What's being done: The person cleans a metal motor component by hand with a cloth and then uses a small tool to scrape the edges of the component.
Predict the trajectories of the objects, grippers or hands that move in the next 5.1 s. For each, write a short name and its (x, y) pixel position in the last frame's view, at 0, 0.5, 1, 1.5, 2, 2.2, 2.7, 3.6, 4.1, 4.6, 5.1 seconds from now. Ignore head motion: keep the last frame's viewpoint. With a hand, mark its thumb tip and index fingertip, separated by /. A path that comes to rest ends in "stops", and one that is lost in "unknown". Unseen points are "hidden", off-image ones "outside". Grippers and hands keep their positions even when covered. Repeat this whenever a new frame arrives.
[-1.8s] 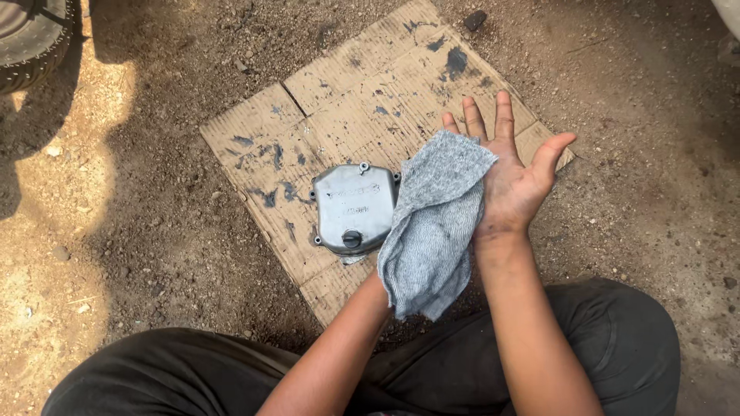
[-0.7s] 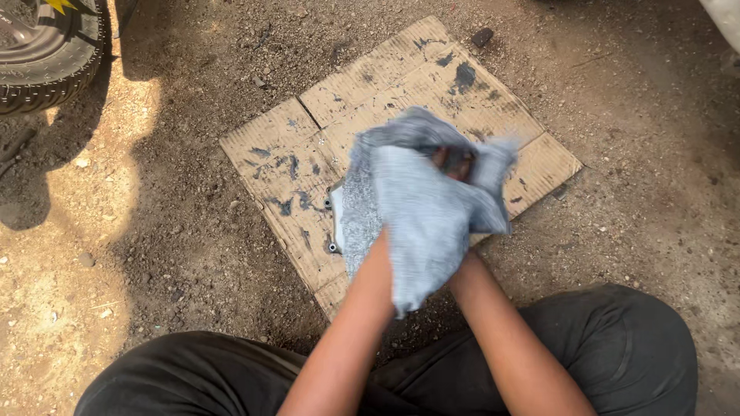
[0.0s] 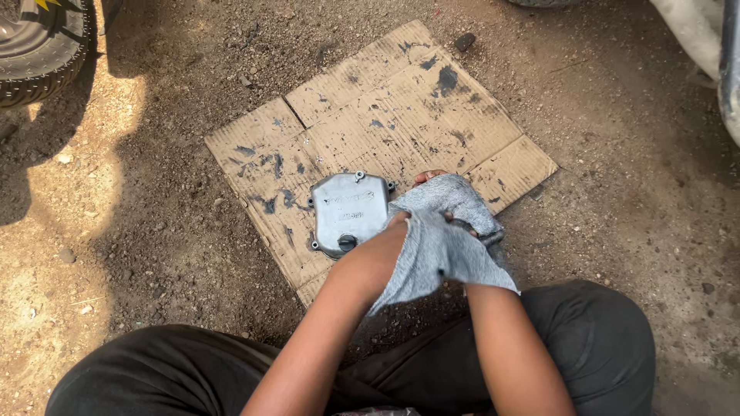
grey cloth rag: (445, 240) (476, 266) (434, 227) (430, 229) (447, 209) (509, 199) (475, 205) (409, 226) (417, 238) (406, 243) (405, 229)
silver metal motor cover: (350, 211) (350, 211) (350, 211) (350, 211) (350, 211) (350, 211) (380, 219) (334, 174) (324, 170) (325, 167) (329, 158)
left hand: (445, 265)/(450, 255) (467, 264)/(495, 264) (398, 144)/(415, 132) (377, 115)/(374, 120) (426, 116)/(414, 99) (404, 195)/(378, 164) (396, 188)/(348, 162) (357, 181)/(351, 145) (361, 182)/(355, 143) (359, 172)/(345, 140) (366, 166)/(337, 137)
right hand: (433, 172)/(428, 179) (437, 164)/(430, 169) (416, 200)/(417, 191) (413, 204)/(408, 176) (455, 181)/(452, 171) (484, 168)/(482, 159) (464, 170)/(466, 159) (386, 191)/(384, 186) (385, 232)/(375, 222) (394, 221)/(395, 223) (387, 194)/(384, 196)

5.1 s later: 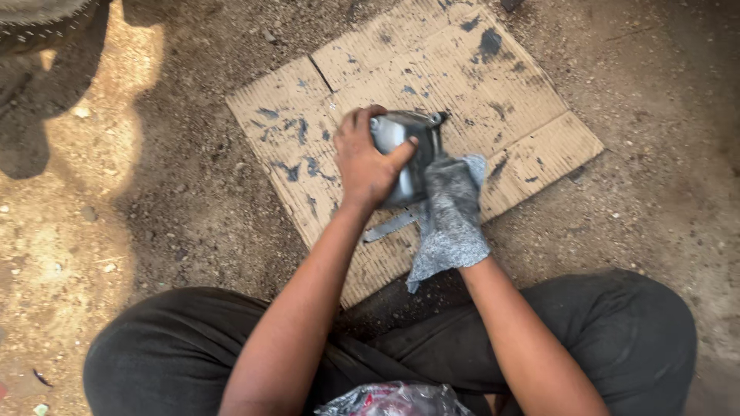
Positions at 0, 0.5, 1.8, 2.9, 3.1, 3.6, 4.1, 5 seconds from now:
grey cloth rag: (451, 217) (456, 209) (449, 216) (496, 192) (450, 214) (468, 127) (524, 126) (557, 404)
silver metal motor cover: (402, 157) (398, 156) (396, 177) (391, 163) (368, 150) (324, 120) (344, 123) (393, 169)
small green-handled screwdriver: (465, 205) (465, 205) (465, 205) (465, 205) (465, 205) (465, 205) (465, 205) (477, 171)
left hand: (415, 149)/(383, 116) (405, 148)/(371, 122) (394, 170)/(363, 142) (369, 148)/(352, 126) (343, 124)/(346, 113) (279, 96)/(289, 76) (294, 99)/(307, 82) (387, 145)/(385, 114)
right hand: (434, 178)/(430, 180) (450, 169)/(448, 168) (436, 181)/(433, 182) (456, 169)/(452, 143) (414, 220)/(416, 204) (467, 110)/(458, 98) (579, 86)/(562, 90) (458, 214)/(438, 206)

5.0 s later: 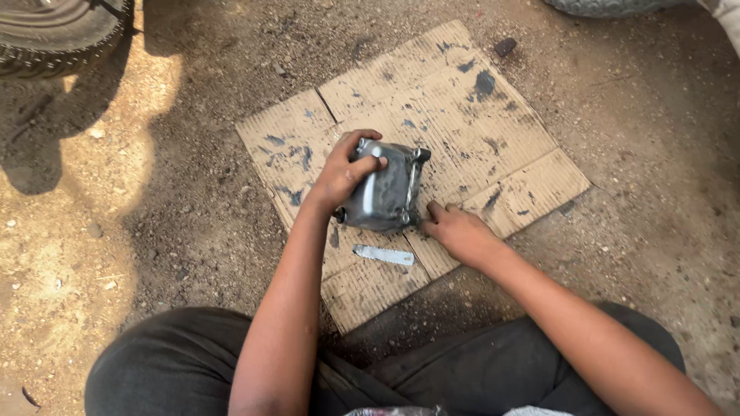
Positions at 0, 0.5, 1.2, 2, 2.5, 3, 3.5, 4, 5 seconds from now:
silver metal motor cover: (383, 186) (394, 195) (409, 194) (406, 186) (406, 185) (406, 187) (407, 183) (407, 182) (403, 186)
small green-handled screwdriver: (460, 189) (467, 168) (464, 178) (459, 206) (456, 208) (475, 182) (478, 172) (459, 200) (457, 210)
left hand: (380, 163)/(377, 135) (401, 174)/(397, 137) (427, 180)/(412, 130) (417, 172)/(400, 131) stops
right hand: (442, 231)/(424, 223) (476, 170)/(482, 150) (465, 181)/(463, 171) (452, 201)/(458, 203) (456, 197)/(464, 207) (461, 183)/(469, 190) (470, 180)/(472, 188) (455, 196)/(464, 201) (456, 202)/(460, 210)

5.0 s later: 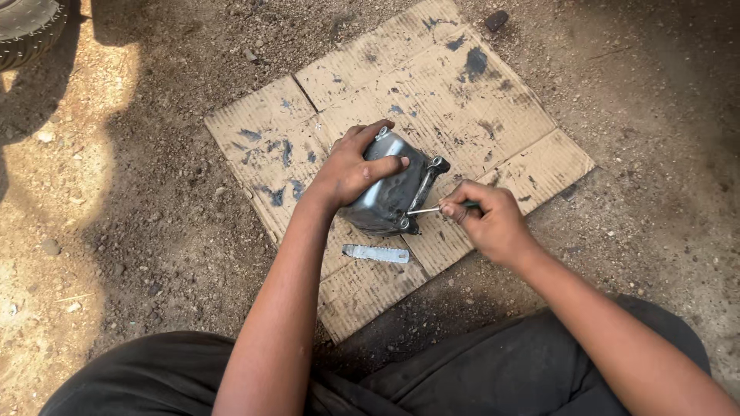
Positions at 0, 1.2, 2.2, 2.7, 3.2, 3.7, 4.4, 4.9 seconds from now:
silver metal motor cover: (390, 183) (392, 183) (392, 184) (384, 186) (386, 180) (384, 176) (386, 174) (379, 172)
small green-handled screwdriver: (450, 208) (457, 196) (461, 193) (432, 210) (456, 193) (429, 202) (440, 190) (432, 194)
left hand: (404, 169)/(388, 122) (407, 170)/(386, 124) (407, 170)/(388, 119) (403, 171)/(385, 122) (397, 162)/(381, 120) (397, 158)/(380, 116) (395, 152)/(376, 113) (389, 147)/(373, 110)
right hand: (448, 198)/(452, 206) (451, 189)/(462, 194) (446, 189)/(460, 199) (431, 196)/(443, 205) (446, 182)/(455, 195) (426, 197)/(434, 204) (441, 186)/(451, 192) (439, 188)/(444, 195)

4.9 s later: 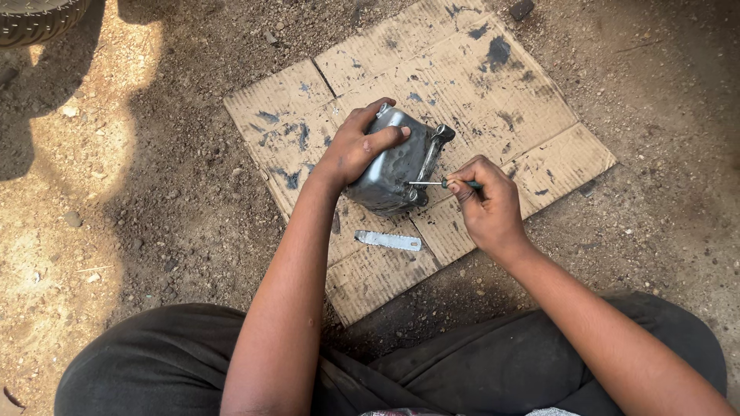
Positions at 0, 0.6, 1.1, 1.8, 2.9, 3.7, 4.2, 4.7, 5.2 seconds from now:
small green-handled screwdriver: (447, 184) (455, 174) (457, 171) (445, 188) (428, 194) (449, 176) (438, 191) (445, 181) (484, 153)
right hand: (455, 178)/(460, 185) (458, 173)/(462, 180) (460, 170)/(463, 177) (452, 179)/(457, 190) (430, 192)/(434, 194) (452, 175)/(455, 180) (447, 183)/(445, 189) (451, 182)/(450, 187) (492, 140)/(494, 141)

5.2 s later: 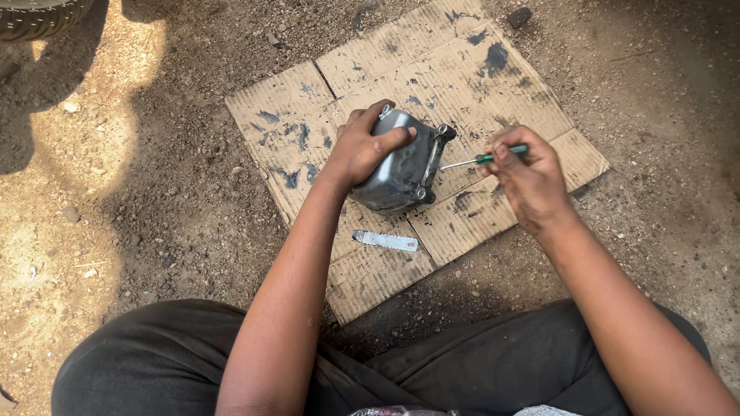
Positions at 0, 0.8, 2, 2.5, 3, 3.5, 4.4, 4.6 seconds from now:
small green-handled screwdriver: (486, 158) (424, 178) hidden (458, 199) (532, 235) (607, 273) (493, 217) (493, 217)
right hand: (494, 145)/(496, 147) (463, 126)/(460, 154) (455, 214)/(443, 208) (469, 195)/(461, 195) (540, 274)/(558, 278) (600, 258)/(598, 262) (383, 255)/(390, 242) (387, 254)/(390, 241)

